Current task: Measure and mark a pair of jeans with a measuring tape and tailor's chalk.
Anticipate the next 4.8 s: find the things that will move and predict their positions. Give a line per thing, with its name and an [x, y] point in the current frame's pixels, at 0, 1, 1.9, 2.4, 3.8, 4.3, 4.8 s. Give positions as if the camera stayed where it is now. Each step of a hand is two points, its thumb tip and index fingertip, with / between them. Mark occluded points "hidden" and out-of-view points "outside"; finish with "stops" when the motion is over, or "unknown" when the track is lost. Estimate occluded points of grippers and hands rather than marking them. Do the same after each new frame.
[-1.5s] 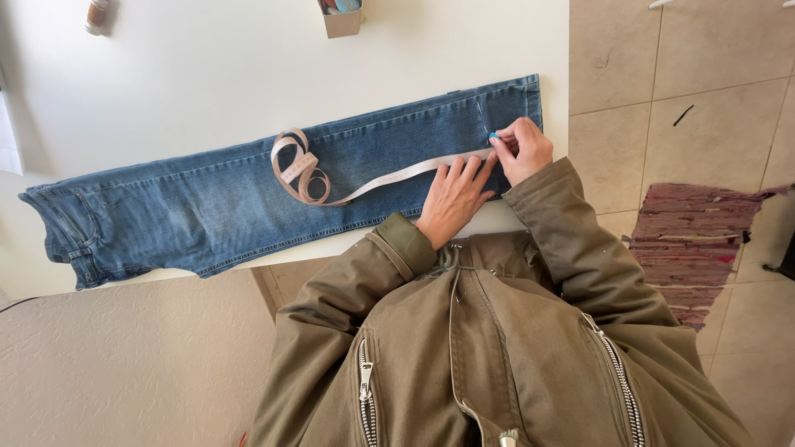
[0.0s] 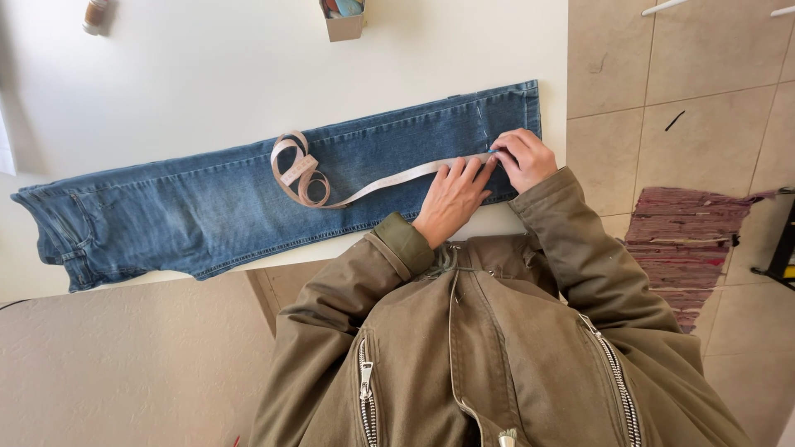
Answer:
blue tailor's chalk: [493, 151] [540, 139] [544, 152] [543, 126] [531, 152] stops
left hand: [487, 193]/[491, 155] [484, 195]/[491, 154] [462, 180]/[456, 166] [453, 134]/[445, 134] stops
right hand: [498, 152]/[498, 146] [541, 140]/[549, 133] [542, 151]/[552, 147] [538, 124]/[551, 123] [527, 151]/[540, 153] stops

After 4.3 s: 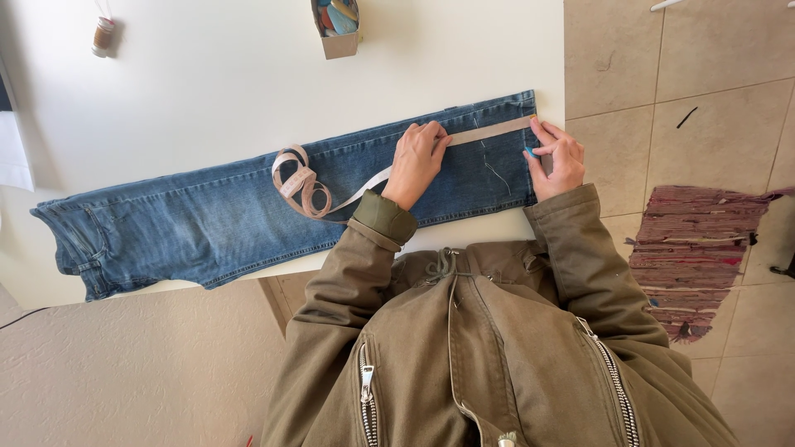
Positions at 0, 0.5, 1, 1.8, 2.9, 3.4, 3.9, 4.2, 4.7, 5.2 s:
pale pink measuring tape: [325, 200] [326, 199] [325, 200] [326, 199] [320, 203] [319, 205] [320, 204] [320, 205] [321, 204] [295, 171]
blue tailor's chalk: [530, 151] [531, 152] [532, 152] [536, 129] [535, 185] [547, 180] [536, 185] [537, 185] [539, 185] [547, 175]
left hand: [450, 138]/[442, 140] [450, 138]/[442, 141] [451, 138]/[443, 142] [451, 139]/[443, 141] [455, 203]/[442, 206] [455, 203]/[442, 207] [457, 204]/[443, 206] [456, 204]/[444, 206] [457, 204]/[444, 206] [391, 126]/[387, 126]
right hand: [527, 151]/[540, 153] [528, 152]/[540, 155] [529, 151]/[541, 155] [534, 128]/[547, 125] [530, 186]/[543, 181] [541, 182]/[555, 178] [532, 188]/[549, 183] [533, 187]/[550, 184] [533, 188]/[550, 184] [538, 179]/[551, 166]

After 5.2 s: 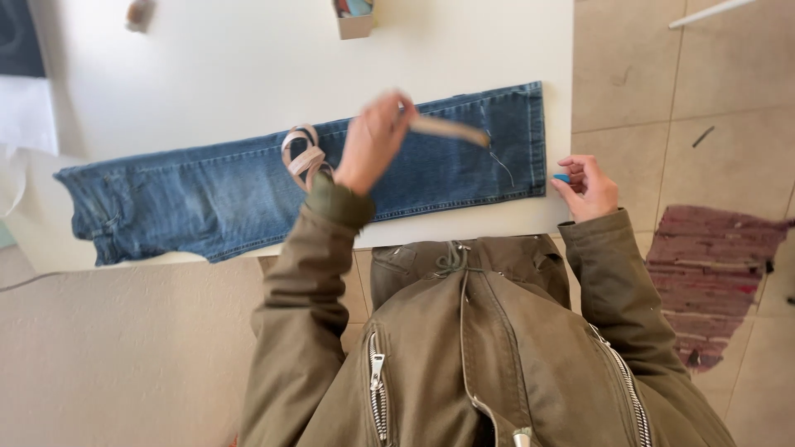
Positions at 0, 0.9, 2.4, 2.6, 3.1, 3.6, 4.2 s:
blue jeans: [283, 190] [283, 190] [255, 328] [261, 266] [264, 226] [289, 218] [256, 225]
pale pink measuring tape: [313, 155] [311, 140] [238, 57] stops
left hand: [412, 112]/[408, 112] [308, 174]/[319, 154] [42, 364]/[45, 351] [70, 289]/[80, 272] [159, 228]/[126, 211] [184, 204]/[154, 179] [400, 179]/[436, 167]
right hand: [553, 180]/[566, 169] [504, 207]/[491, 185] [537, 231]/[533, 234] [464, 176]/[466, 174] [447, 179]/[463, 165] [506, 211]/[524, 201] [415, 258]/[445, 242]

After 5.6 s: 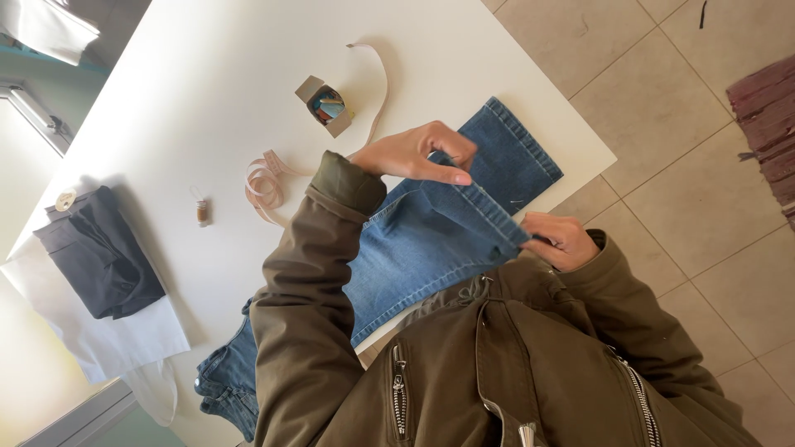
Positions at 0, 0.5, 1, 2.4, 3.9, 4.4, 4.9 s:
blue jeans: [379, 261] [392, 244] [373, 243] [353, 256] [376, 268] [363, 258] [370, 244]
left hand: [469, 184]/[440, 181] [498, 115]/[480, 105] [452, 182]/[453, 150] [439, 164]/[428, 151] [370, 232]/[354, 212] [488, 188]/[489, 147] [498, 184]/[514, 166]
right hand: [527, 236]/[517, 227] [540, 176]/[552, 180] [516, 119]/[527, 120] [558, 174]/[568, 164] [559, 147]/[576, 147] [555, 168]/[565, 161] [534, 188]/[532, 180]

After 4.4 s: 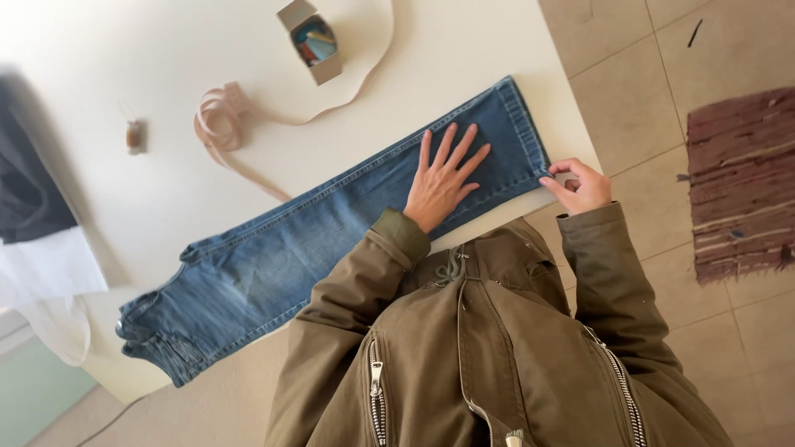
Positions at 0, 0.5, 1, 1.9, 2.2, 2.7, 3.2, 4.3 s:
blue jeans: [329, 236] [329, 232] [325, 233] [327, 234] [324, 230] [322, 233] [310, 226] [321, 223]
left hand: [476, 189]/[488, 147] [488, 188]/[508, 173] [497, 189]/[510, 177] [491, 207]/[509, 190] [484, 155]/[500, 117] [490, 157]/[504, 114] [486, 111]/[489, 95] [498, 143]/[499, 108]
right hand: [544, 180]/[556, 174] [521, 197]/[522, 190] [525, 195]/[525, 191] [529, 198]/[533, 198] [533, 184]/[539, 178] [533, 175]/[540, 177] [530, 183]/[534, 184] [538, 173]/[550, 178]

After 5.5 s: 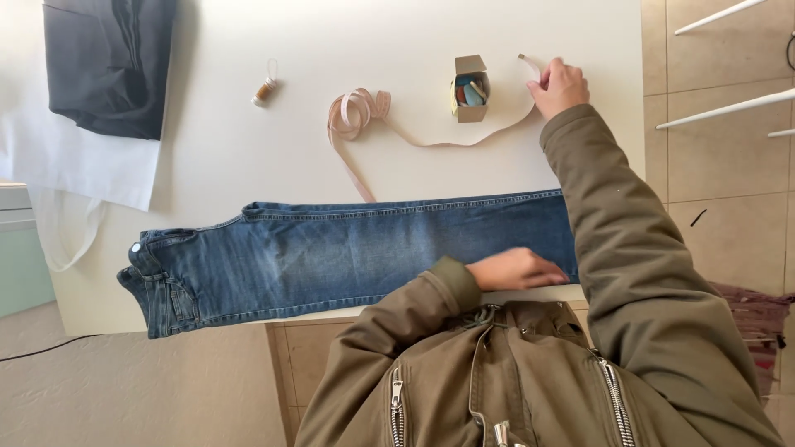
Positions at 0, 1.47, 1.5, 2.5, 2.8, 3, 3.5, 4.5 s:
pale pink measuring tape: [363, 114] [465, 153] [463, 154] [519, 161] [526, 161] [526, 159] [531, 155] [525, 163]
left hand: [556, 286]/[565, 281] [562, 300]/[584, 259] [564, 298]/[585, 257] [555, 255]/[553, 255] [564, 260]/[567, 261] [556, 257]/[561, 251] stops
right hand: [527, 82]/[548, 75] [592, 253]/[594, 249] [591, 252]/[592, 248] [603, 255]/[602, 249] [609, 255]/[615, 256] [612, 258]/[616, 257] [605, 255]/[616, 250] [604, 249]/[622, 247]

